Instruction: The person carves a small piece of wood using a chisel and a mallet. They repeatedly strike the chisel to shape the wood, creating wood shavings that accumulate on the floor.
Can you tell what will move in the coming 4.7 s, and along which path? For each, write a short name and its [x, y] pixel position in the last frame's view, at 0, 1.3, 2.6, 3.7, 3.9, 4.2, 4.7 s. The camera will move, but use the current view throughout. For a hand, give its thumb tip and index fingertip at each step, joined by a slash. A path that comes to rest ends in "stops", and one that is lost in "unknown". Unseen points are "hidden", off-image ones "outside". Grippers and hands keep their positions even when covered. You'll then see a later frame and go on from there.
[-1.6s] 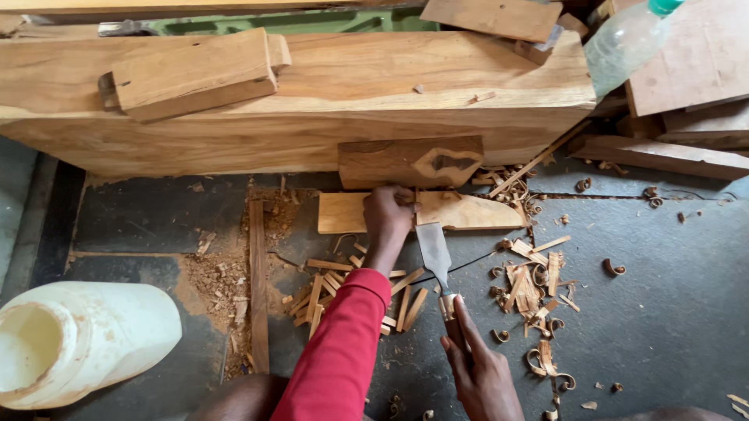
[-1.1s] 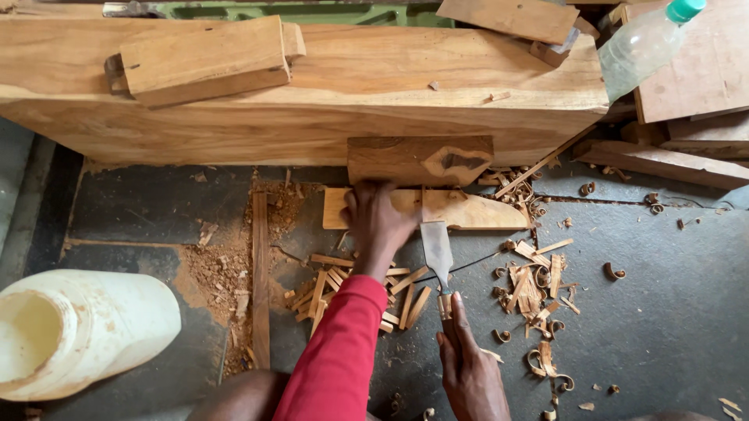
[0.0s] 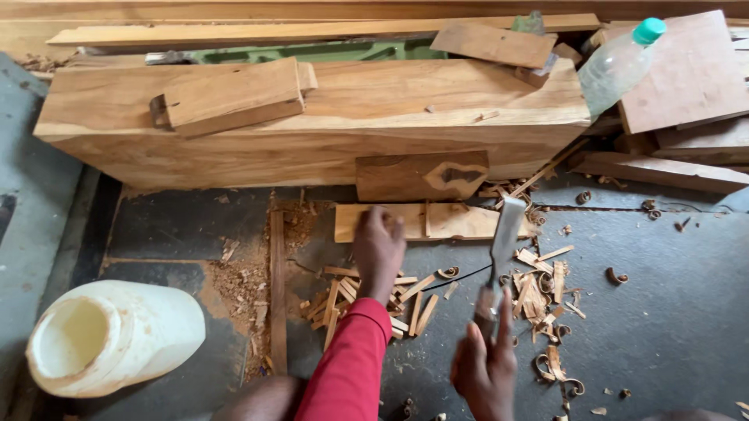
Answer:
wide chisel with wooden handle: [491, 281] [456, 302] [449, 277] [508, 297] [497, 292] [475, 291] [457, 292]
left hand: [401, 218]/[387, 218] [422, 225]/[422, 227] [447, 246]/[382, 210] [403, 223]/[432, 217] [406, 225]/[415, 219] [428, 217]/[424, 217] [427, 211]/[422, 206]
right hand: [474, 330]/[509, 294] [455, 348]/[473, 309] [447, 317]/[467, 273] [501, 341]/[526, 307] [491, 336]/[516, 307] [469, 337]/[490, 297] [454, 338]/[473, 296]

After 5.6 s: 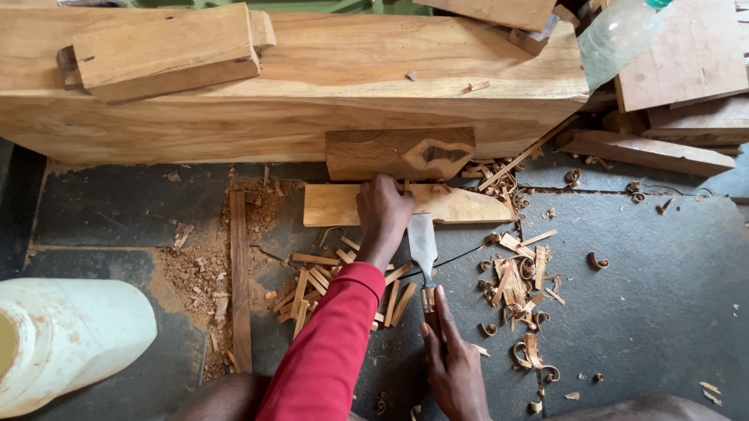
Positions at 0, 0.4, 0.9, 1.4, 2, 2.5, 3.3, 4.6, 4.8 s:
wide chisel with wooden handle: [427, 281] [426, 279] [423, 258] [414, 240] [440, 284] [425, 282] [426, 280] [472, 271] [467, 282]
left hand: [407, 194]/[398, 196] [409, 197]/[392, 198] [418, 221]/[354, 184] [413, 195]/[350, 174] [402, 195]/[391, 195] [408, 202]/[389, 199] [413, 226]/[369, 180] [412, 201]/[382, 181] [408, 197]/[402, 197]
right hand: [424, 328]/[441, 285] [423, 326]/[440, 284] [421, 304]/[441, 262] [408, 277]/[431, 241] [429, 329]/[458, 291] [424, 331]/[442, 285] [427, 328]/[444, 286] [460, 317]/[486, 279] [457, 325]/[484, 292]

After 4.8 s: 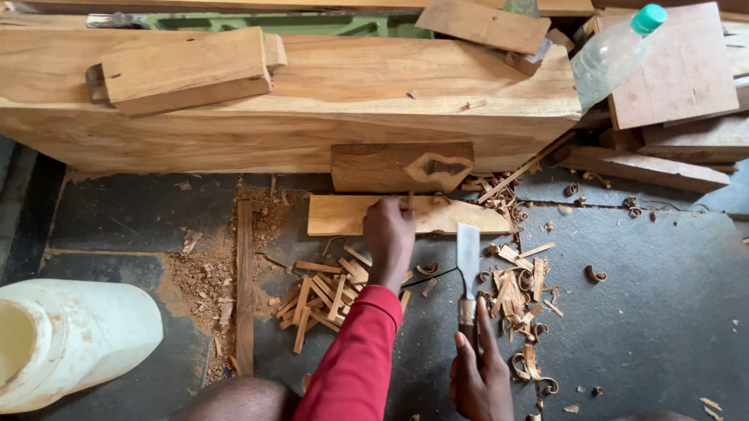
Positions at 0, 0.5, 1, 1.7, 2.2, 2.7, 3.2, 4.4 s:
wide chisel with wooden handle: [468, 292] [444, 295] [432, 293] [433, 279] [426, 260] [479, 286] [456, 297] [593, 297]
small wooden peg: [410, 207] [410, 209] [412, 208] [416, 206] [415, 209] [414, 213] [413, 212] [592, 298]
left hand: [412, 209]/[406, 209] [413, 210]/[406, 213] [417, 213]/[400, 215] [430, 239]/[360, 192] [427, 219]/[353, 191] [427, 212]/[399, 193] [416, 214]/[407, 210] [437, 246]/[433, 220]
right hand: [458, 335]/[485, 302] [441, 342]/[461, 300] [429, 340]/[446, 296] [429, 324]/[449, 281] [418, 301]/[443, 262] [468, 334]/[495, 296] [450, 342]/[474, 299] [558, 339]/[609, 314]

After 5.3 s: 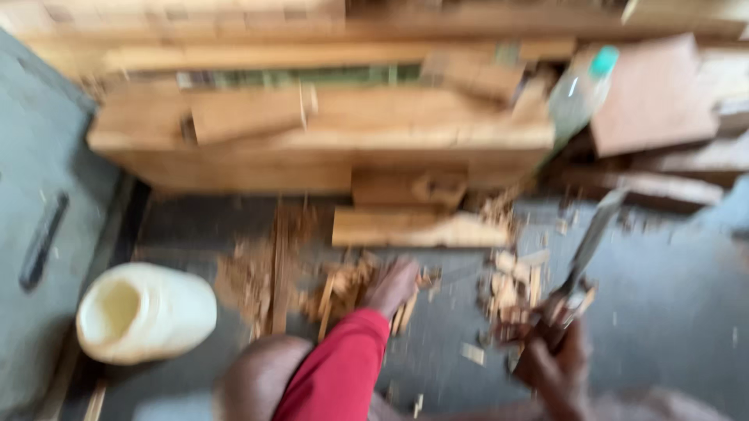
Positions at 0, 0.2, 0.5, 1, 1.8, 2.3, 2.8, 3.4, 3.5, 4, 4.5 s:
wide chisel with wooden handle: [571, 281] [531, 265] [533, 270] [521, 273] [501, 273] [481, 273] [453, 284] [445, 285] [444, 284] [441, 288] [437, 261]
small wooden peg: hidden [453, 256] [445, 241] [451, 220] [424, 224] [424, 220] [425, 216] stops
left hand: [425, 271]/[422, 265] [446, 253]/[450, 249] [438, 233]/[451, 225] [449, 231]/[452, 204] [427, 233]/[420, 215] [425, 228]/[419, 222] [422, 220]/[420, 220] [432, 219]/[422, 219] [431, 219]/[421, 219] [435, 218]/[421, 213] [443, 230]/[377, 200]
right hand: [524, 324]/[540, 301] [505, 303]/[516, 294] [513, 313]/[521, 295] [502, 317]/[516, 288] [486, 317]/[502, 295] [468, 319]/[486, 295] [444, 328]/[469, 289] [437, 329]/[462, 292] [436, 328]/[460, 288] [433, 329]/[458, 295] [426, 297]/[452, 265]

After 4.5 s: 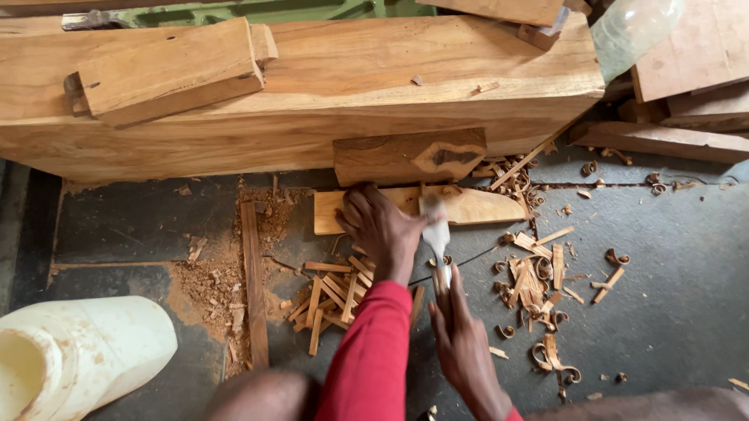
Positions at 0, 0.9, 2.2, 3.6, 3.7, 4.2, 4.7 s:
wide chisel with wooden handle: [441, 260] [487, 276] [453, 286] [486, 281] [480, 272] [467, 277] [450, 285]
left hand: [445, 217]/[358, 182] [430, 206]/[406, 210] [440, 246]/[377, 192] [430, 189]/[408, 182] [424, 193]/[408, 186] [417, 196]/[406, 198] [420, 200]/[404, 198]
right hand: [432, 307]/[460, 262] [477, 330]/[504, 291] [449, 334]/[474, 289] [462, 329]/[498, 294] [458, 331]/[496, 294] [465, 335]/[484, 292] [451, 336]/[467, 285]

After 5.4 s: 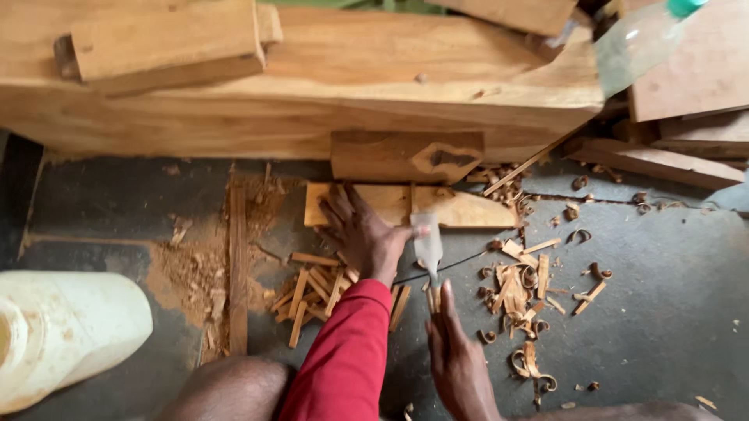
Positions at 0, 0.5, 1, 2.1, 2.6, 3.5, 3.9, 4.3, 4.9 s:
wide chisel with wooden handle: [433, 278] [432, 253] [459, 285] [434, 293] [434, 292] [418, 242] [470, 284] [424, 290] [429, 289]
left hand: [421, 216]/[333, 180] [406, 216]/[341, 189] [421, 201]/[400, 192] [426, 209]/[394, 196] [433, 210]/[393, 194] [415, 201]/[337, 174] [409, 200]/[335, 177] [413, 201]/[332, 178] [422, 211]/[345, 168]
right hand: [429, 319]/[451, 274] [423, 294]/[447, 254] [448, 329]/[479, 291] [429, 342]/[451, 296] [430, 338]/[451, 293] [411, 285]/[437, 241] [465, 325]/[490, 289] [420, 335]/[442, 287] [422, 333]/[446, 284]

